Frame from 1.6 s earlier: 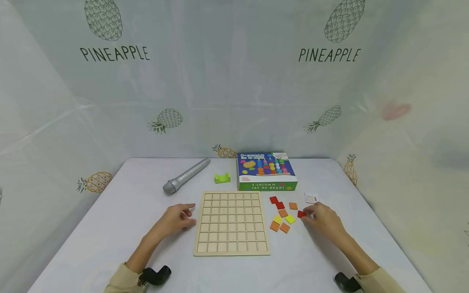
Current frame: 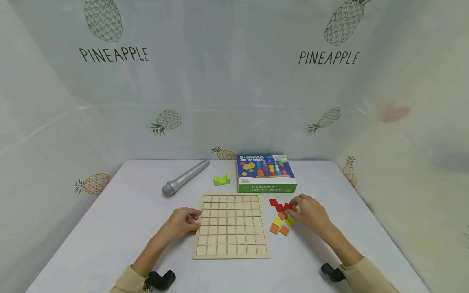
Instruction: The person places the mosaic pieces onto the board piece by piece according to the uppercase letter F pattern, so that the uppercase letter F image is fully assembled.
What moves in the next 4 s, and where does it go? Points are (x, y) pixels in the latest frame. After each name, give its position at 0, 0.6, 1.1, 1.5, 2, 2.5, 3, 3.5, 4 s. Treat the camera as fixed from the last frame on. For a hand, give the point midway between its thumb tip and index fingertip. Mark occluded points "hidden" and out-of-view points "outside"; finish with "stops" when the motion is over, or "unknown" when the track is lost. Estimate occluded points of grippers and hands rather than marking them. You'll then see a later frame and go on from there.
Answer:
red square tile: (287, 206) (266, 203) (248, 204) (239, 204) stops
right hand: (292, 213) (270, 208) (251, 207) (242, 207) (241, 208) (241, 208) (255, 205) (278, 208) (284, 208)

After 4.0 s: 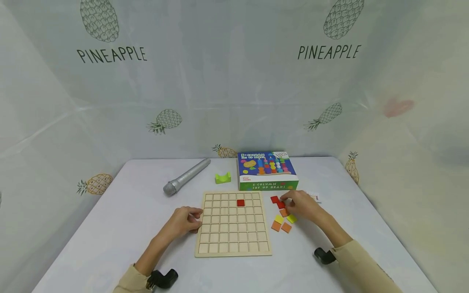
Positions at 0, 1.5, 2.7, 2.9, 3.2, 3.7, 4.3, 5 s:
red square tile: (281, 205) (275, 200) (233, 202) stops
right hand: (286, 206) (279, 206) (235, 205) (235, 205) (234, 206) (234, 206) (235, 206) (267, 201)

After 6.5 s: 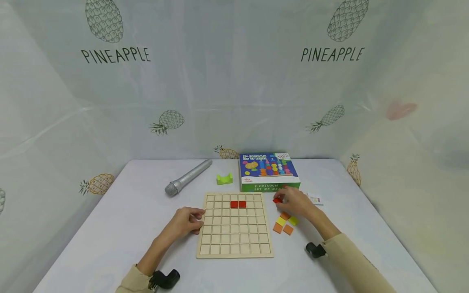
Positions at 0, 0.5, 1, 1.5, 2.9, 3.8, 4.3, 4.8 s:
red square tile: (277, 200) (271, 199) (251, 199) (232, 202) (225, 205) stops
right hand: (278, 205) (272, 203) (251, 203) (232, 206) (226, 207) (290, 208) (301, 210) (301, 211)

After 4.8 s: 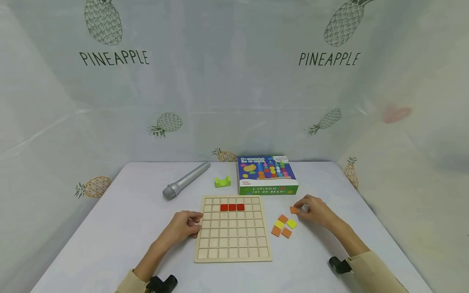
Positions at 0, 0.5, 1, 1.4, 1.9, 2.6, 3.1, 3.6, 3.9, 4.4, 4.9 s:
orange square tile: (294, 210) (294, 210) (295, 209) (282, 205) (258, 207) (234, 214) (224, 216) stops
right hand: (298, 213) (299, 215) (299, 213) (286, 209) (261, 211) (236, 217) (227, 219) (226, 219) (225, 218) (246, 215) (280, 218)

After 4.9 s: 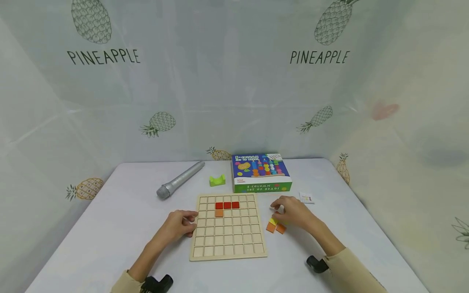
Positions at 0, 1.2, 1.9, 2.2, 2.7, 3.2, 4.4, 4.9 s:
orange square tile: hidden (280, 215) (274, 212) (267, 213) (248, 214) (230, 219) (219, 221) (218, 221)
right hand: (274, 215) (281, 219) (276, 215) (268, 216) (247, 218) (230, 222) (218, 225) (218, 225)

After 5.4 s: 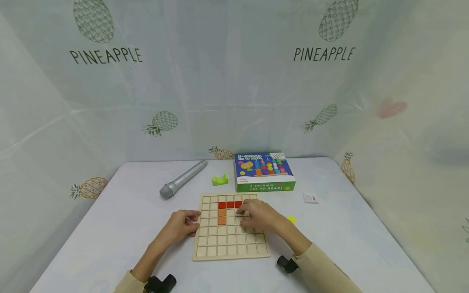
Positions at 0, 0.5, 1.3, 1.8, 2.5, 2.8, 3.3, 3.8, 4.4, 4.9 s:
orange square tile: (284, 229) (284, 229) (284, 229) (285, 229) (285, 229) (281, 225) (256, 222) (233, 227) (226, 230) (226, 229)
right hand: (239, 222) (275, 222) (289, 234) (289, 235) (290, 233) (285, 229) (259, 227) (235, 231) (228, 233) (228, 233)

